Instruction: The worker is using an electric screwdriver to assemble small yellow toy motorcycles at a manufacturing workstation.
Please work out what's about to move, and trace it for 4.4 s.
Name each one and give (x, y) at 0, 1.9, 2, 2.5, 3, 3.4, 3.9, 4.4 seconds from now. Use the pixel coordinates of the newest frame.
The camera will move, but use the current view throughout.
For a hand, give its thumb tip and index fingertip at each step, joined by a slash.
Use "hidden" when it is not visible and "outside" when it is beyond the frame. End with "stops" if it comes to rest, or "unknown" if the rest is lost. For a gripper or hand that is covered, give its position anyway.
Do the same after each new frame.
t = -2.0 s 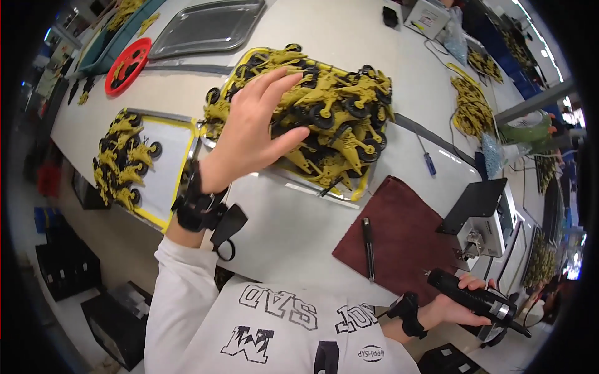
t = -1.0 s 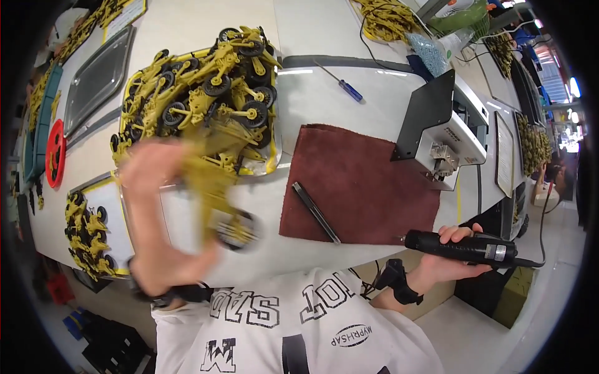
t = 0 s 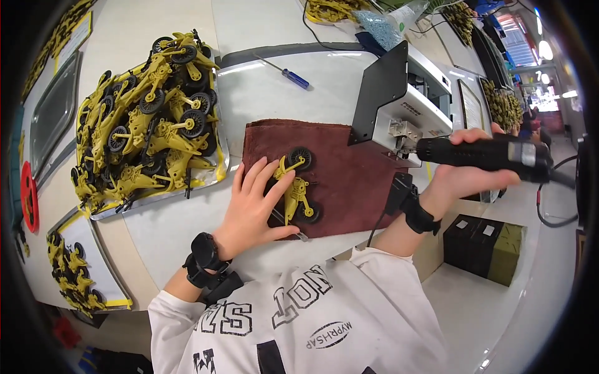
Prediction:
black electric screwdriver: (482, 154) (387, 183) (389, 177) (482, 147) (392, 194) (362, 185) (365, 196) (353, 191)
left hand: (294, 228)/(292, 174) (294, 225)/(300, 197) (294, 225)/(302, 197) (290, 226)/(298, 197) stops
right hand: (521, 194)/(493, 125) (428, 239)/(366, 150) (430, 231)/(367, 150) (524, 188)/(493, 119) (444, 257)/(382, 135) (412, 251)/(339, 132) (401, 266)/(347, 140) (400, 255)/(327, 140)

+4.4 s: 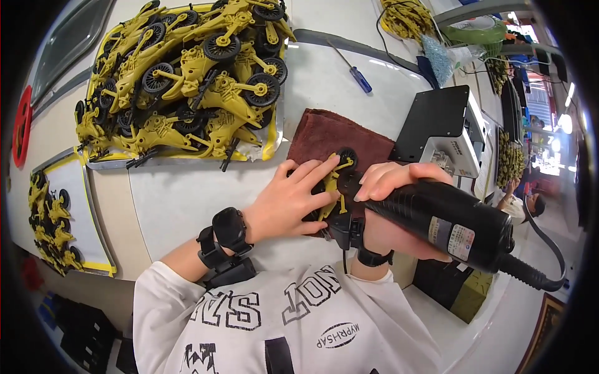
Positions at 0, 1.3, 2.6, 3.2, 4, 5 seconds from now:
black electric screwdriver: (429, 215) (472, 235) (461, 200) (459, 202) (445, 200) (436, 196)
yellow toy motorcycle: (332, 186) (335, 186) (335, 188) (336, 188) (336, 185) (344, 181)
left hand: (319, 223)/(333, 198) (319, 221)/(333, 197) (339, 165)/(338, 161) (338, 164)/(342, 157) (333, 168)/(340, 156) (335, 169)/(344, 154)
right hand: (446, 274)/(421, 164) (494, 281)/(498, 193) (482, 249)/(478, 163) (477, 252)/(476, 167) (483, 247)/(479, 172) (483, 225)/(469, 173)

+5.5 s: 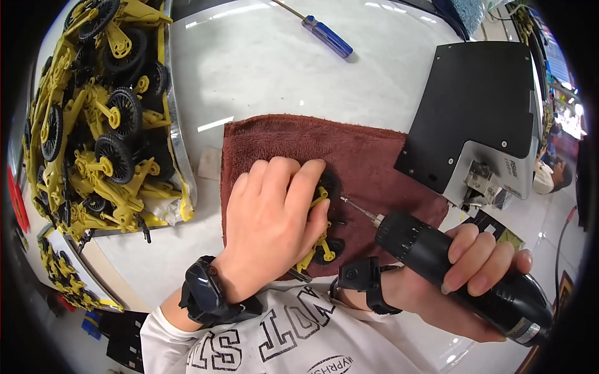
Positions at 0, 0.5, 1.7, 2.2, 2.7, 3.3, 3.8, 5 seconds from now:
black electric screwdriver: (461, 275) (470, 283) (473, 311) (470, 317) (470, 322) (477, 331) (437, 335) (462, 356)
yellow toy motorcycle: (318, 222) (327, 233) hidden hidden (298, 356) (298, 259) (302, 237) (304, 238)
left hand: (312, 203)/(319, 164) (322, 229)/(333, 180) (315, 366)/(324, 359) outside/(322, 368) (318, 365)/(326, 333) (306, 234)/(327, 194) (300, 280)/(301, 232) (298, 274)/(302, 220)
right hand: (506, 334)/(522, 262) (514, 330)/(529, 278) (492, 371)/(518, 337) outside/(511, 348) (495, 371)/(506, 359) outside/(517, 354) outside/(505, 362) unknown

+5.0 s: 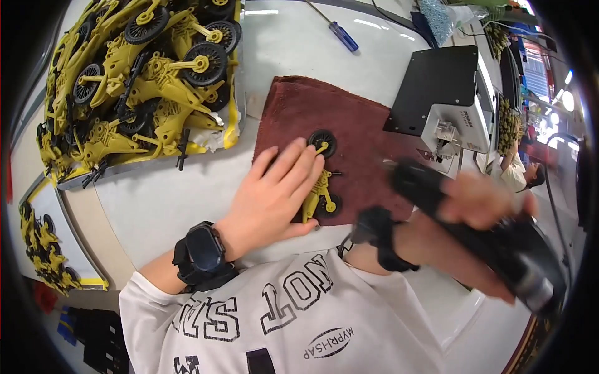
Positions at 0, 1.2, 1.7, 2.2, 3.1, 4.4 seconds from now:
black electric screwdriver: (477, 229) (424, 287) (399, 292) (404, 287) (447, 275) (432, 338)
yellow toy motorcycle: (318, 180) (317, 175) (318, 176) (321, 173) (318, 175) (383, 236)
left hand: (310, 221)/(319, 159) (307, 221)/(325, 161) (304, 218)/(327, 162) (305, 215)/(326, 162) (310, 218)/(323, 163) (336, 267)/(389, 253)
right hand: (500, 312)/(531, 195) (450, 345)/(460, 268) (399, 325)/(416, 263) (388, 327)/(402, 255) (470, 329)/(485, 249) (412, 373)/(462, 355)

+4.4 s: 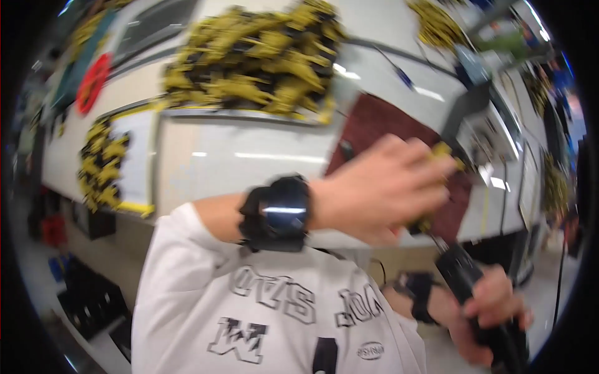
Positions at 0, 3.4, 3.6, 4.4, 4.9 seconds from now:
yellow toy motorcycle: (432, 182) (376, 165) stops
left hand: (393, 221)/(438, 197) (368, 184)/(377, 158) stops
right hand: (453, 373)/(519, 321) (514, 279)/(487, 268) (523, 268)/(500, 256) (551, 246)/(536, 232) (557, 225)/(543, 209)

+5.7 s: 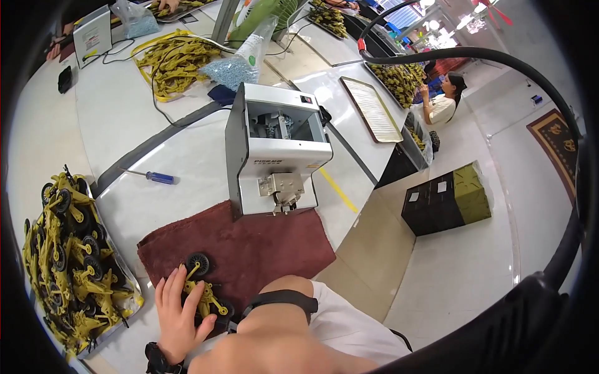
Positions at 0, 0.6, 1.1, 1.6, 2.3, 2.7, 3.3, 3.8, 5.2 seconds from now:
black electric screwdriver: (491, 346) outside (358, 328) (321, 265) (321, 263) (382, 177) (359, 165) (288, 321) (291, 310)
yellow toy motorcycle: (201, 295) (208, 292) (208, 293) (209, 288) (207, 285) stops
left hand: (214, 316)/(199, 287) (230, 321)/(209, 284) (242, 323)/(208, 276) (229, 316)/(200, 279) (229, 321)/(202, 279) (225, 319)/(202, 281) (224, 319)/(195, 278) (223, 318)/(197, 279) (224, 318)/(210, 293)

